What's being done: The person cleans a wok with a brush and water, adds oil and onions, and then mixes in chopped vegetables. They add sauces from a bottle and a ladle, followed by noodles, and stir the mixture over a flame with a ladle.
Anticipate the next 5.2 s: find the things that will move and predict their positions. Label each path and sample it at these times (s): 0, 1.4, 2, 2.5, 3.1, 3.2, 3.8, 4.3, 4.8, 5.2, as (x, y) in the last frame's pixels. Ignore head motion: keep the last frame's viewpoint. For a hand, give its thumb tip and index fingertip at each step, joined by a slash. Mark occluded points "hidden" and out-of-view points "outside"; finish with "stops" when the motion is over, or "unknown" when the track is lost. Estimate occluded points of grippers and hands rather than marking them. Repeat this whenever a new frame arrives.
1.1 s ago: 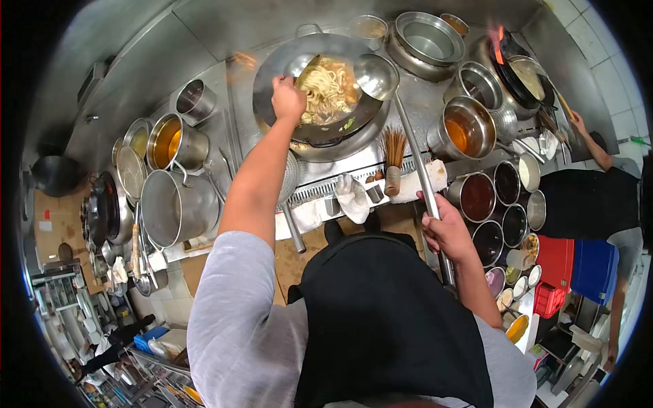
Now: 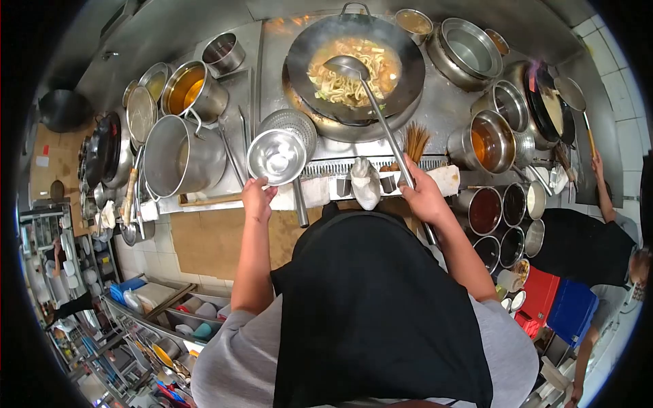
small steel bowl: (276, 157) (400, 158) (410, 163) (384, 156) (384, 157) (384, 157) (381, 161) (374, 160) (341, 170) (333, 166)
long-handled steel ladle: (380, 114) (439, 128) (439, 128) (439, 128) (439, 128) (439, 128) (439, 128) (438, 131) (445, 112) (408, 105)
left hand: (264, 177)/(261, 180) (375, 168)/(370, 170) (388, 175)/(383, 177) (363, 172)/(360, 174) (364, 172)/(359, 176) (364, 173)/(359, 177) (361, 177)/(355, 181) (354, 179)/(352, 179) (325, 193)/(322, 194) (315, 188)/(310, 194)
right hand: (402, 189)/(403, 157) (438, 175)/(433, 169) (417, 195)/(416, 194) (417, 193)/(417, 192) (415, 191)/(414, 194) (413, 192)/(413, 195) (414, 191)/(413, 194) (421, 176)/(436, 166) (436, 172)/(447, 151) (421, 155)/(421, 129)

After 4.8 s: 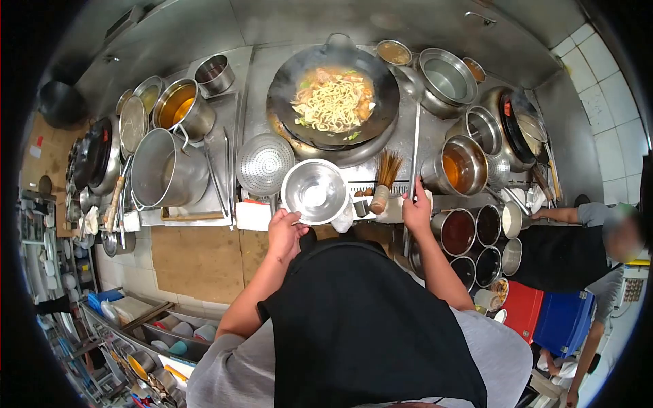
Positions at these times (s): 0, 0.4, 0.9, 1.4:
small steel bowl: (314, 192) (306, 187) (287, 194) (296, 187)
long-handled steel ladle: (416, 138) (381, 131) (351, 109) (350, 107)
left hand: (298, 213)/(296, 213) (289, 208)/(284, 213) (274, 216)/(270, 221) (283, 210)/(278, 215)
right hand: (406, 195)/(417, 174) (392, 178)/(392, 154) (369, 145)/(363, 119) (376, 158)/(368, 130)

